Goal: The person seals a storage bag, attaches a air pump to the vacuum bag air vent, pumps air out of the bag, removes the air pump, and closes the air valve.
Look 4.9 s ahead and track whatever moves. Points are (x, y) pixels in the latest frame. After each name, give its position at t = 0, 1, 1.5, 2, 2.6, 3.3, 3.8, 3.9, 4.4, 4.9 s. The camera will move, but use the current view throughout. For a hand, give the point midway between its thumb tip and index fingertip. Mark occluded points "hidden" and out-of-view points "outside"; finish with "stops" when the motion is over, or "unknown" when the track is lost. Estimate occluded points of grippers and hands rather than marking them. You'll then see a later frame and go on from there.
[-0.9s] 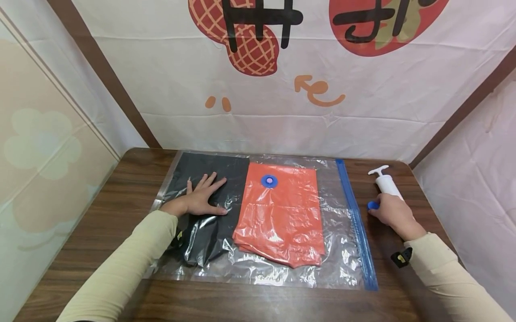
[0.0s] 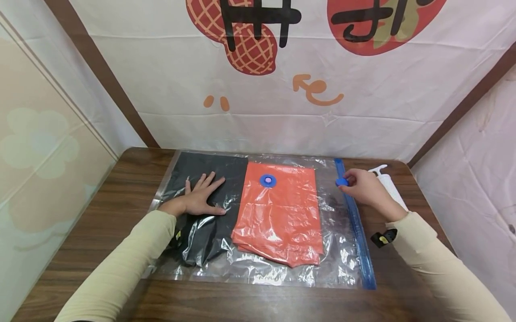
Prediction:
round blue valve cap: (343, 182) (273, 180) stops
right hand: (330, 184) (264, 180) (258, 180) stops

